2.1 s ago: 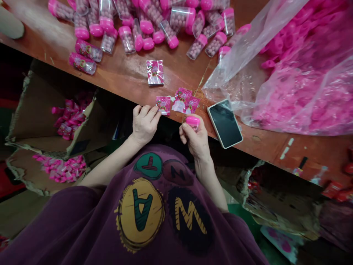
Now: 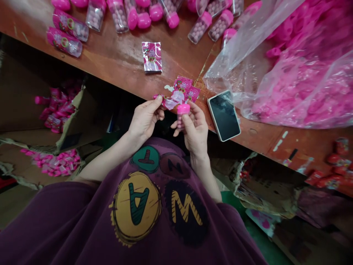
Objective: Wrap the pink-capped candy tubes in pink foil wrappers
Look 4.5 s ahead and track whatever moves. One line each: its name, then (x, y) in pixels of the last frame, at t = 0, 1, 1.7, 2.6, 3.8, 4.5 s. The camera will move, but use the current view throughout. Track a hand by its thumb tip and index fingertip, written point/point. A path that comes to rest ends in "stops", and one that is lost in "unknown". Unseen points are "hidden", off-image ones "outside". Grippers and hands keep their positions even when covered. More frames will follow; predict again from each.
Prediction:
pink-capped candy tube: (183, 115) (174, 114) (171, 110) (107, 56) (100, 56) (100, 56)
pink-capped candy tube: (200, 27) (200, 27) (200, 27) (200, 27) (212, 64) (208, 104)
pink foil wrapper: (164, 102) (167, 99) (167, 103) (105, 56) (99, 57) (99, 57)
pink foil wrapper: hidden hidden hidden hidden (171, 101) (185, 100)
left hand: (166, 91)/(163, 106) (179, 103)/(176, 113) (180, 107)/(175, 118) (113, 64)/(100, 48) (172, 111)/(175, 111) (178, 101)/(182, 100)
right hand: (185, 112)/(188, 101) (172, 118)/(184, 108) (171, 116)/(180, 106) (191, 46)/(188, 38) (203, 72)/(202, 61) (194, 99)/(199, 97)

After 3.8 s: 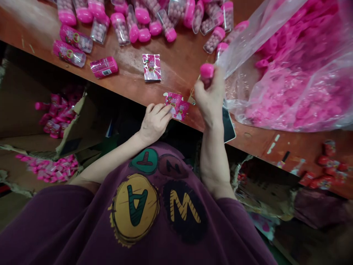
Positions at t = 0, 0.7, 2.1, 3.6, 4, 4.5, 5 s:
pink-capped candy tube: (207, 75) (204, 111) (196, 110) (178, 120) (179, 117) (176, 122) (178, 117)
pink foil wrapper: (170, 107) (182, 106) (176, 110) (170, 103) (171, 101) stops
left hand: (171, 117)/(174, 116) (177, 108)/(180, 106) (184, 107)/(175, 117) (171, 96)/(168, 110) (178, 103)/(175, 101) (171, 97)/(168, 107) (180, 108)/(176, 118)
right hand: (199, 81)/(198, 72) (191, 106)/(196, 105) (181, 108)/(187, 108) (179, 111)/(174, 110) (172, 116)/(182, 104) (177, 117)/(174, 106) (171, 122)/(181, 103)

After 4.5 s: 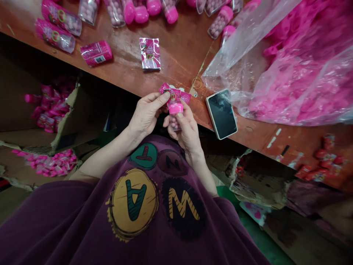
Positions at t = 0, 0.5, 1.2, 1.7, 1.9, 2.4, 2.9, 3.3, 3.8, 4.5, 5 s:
pink-capped candy tube: (176, 116) (178, 109) (176, 111) (163, 96) (101, 53) (121, 58) stops
pink-capped candy tube: hidden hidden hidden hidden hidden hidden (211, 36) (203, 123) (195, 104) (192, 99) (192, 103)
pink foil wrapper: (170, 94) (173, 93) (171, 100) (162, 91) (100, 50) (120, 59) stops
left hand: (172, 87)/(168, 99) (181, 99)/(177, 110) (181, 104)/(176, 112) (167, 93)/(164, 108) (110, 58)/(114, 65) (148, 81)/(149, 72) (171, 109)/(174, 100) (171, 106)/(171, 108) (176, 109)/(175, 106) (172, 98)/(166, 106) (174, 99)/(170, 106)
right hand: (178, 110)/(174, 97) (171, 115)/(182, 95) (173, 116)/(180, 99) (158, 107)/(165, 91) (153, 101)/(154, 89) (177, 16)/(177, 10) (213, 40)/(211, 40) (225, 110)/(201, 118) (184, 98)/(190, 99) (184, 100)/(186, 93) unknown

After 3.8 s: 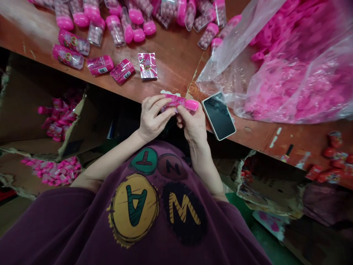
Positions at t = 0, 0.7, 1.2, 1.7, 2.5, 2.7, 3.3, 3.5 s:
pink-capped candy tube: (190, 107) (187, 103) (188, 107) (188, 111) (184, 121) (179, 119) (176, 120) (174, 120)
pink foil wrapper: (172, 103) (168, 104) (169, 103) (169, 110) (166, 106) stops
left hand: (173, 112)/(172, 110) (169, 103)/(164, 110) (170, 103)/(167, 110) (173, 109)/(166, 116) (164, 95)/(157, 110) (164, 95)/(160, 110) (168, 99)/(163, 112) (167, 99)/(163, 112)

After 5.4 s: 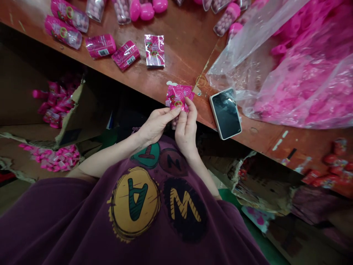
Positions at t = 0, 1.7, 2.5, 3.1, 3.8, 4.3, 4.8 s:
pink foil wrapper: hidden (172, 95) (172, 95) (175, 99) (176, 101) stops
candy tube with cartoon label: (63, 32) (45, 19) hidden hidden hidden hidden hidden
left hand: (185, 104)/(178, 118) (106, 35)/(78, 6) (31, 19)/outside (171, 106)/(171, 102) (170, 100)/(172, 97) (184, 96)/(176, 107) (184, 89)/(175, 108)
right hand: (181, 111)/(182, 96) (200, 99)/(204, 89) (194, 100)/(195, 92) (178, 112)/(176, 103) (178, 113)/(174, 105) (189, 111)/(184, 102) (183, 110)/(175, 102)

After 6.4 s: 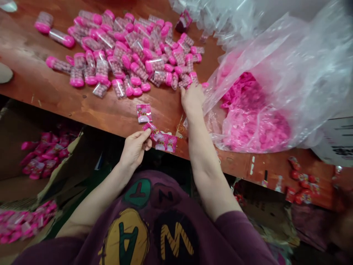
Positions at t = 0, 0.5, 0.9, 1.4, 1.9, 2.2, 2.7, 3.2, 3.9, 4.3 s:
pink-capped candy tube: (189, 79) (177, 124) (169, 144) (169, 146) (166, 148) (164, 145) (166, 146) (164, 148) hidden hidden
pink foil wrapper: (151, 131) (149, 131) (155, 134) (159, 134) (161, 135) (161, 133) (160, 136) (161, 144) hidden hidden
pink foil wrapper: (161, 142) (161, 142) (161, 142) (161, 142) (161, 142) (161, 142) (161, 142) (161, 142) (161, 142) (157, 148)
left hand: (154, 127)/(150, 136) (148, 126)/(146, 133) (155, 127)/(154, 136) (164, 132)/(160, 141) (171, 140)/(166, 143) (167, 137)/(164, 146) (168, 140)/(163, 150) (167, 146)/(164, 154) unknown
right hand: (189, 78)/(193, 87) (180, 122)/(180, 111) (172, 147)/(174, 138) (170, 149)/(174, 140) (167, 150)/(172, 140) (165, 152)/(170, 141) (165, 153)/(171, 142) (166, 152)/(168, 141) (163, 155)/(168, 141) (168, 153)/(170, 141)

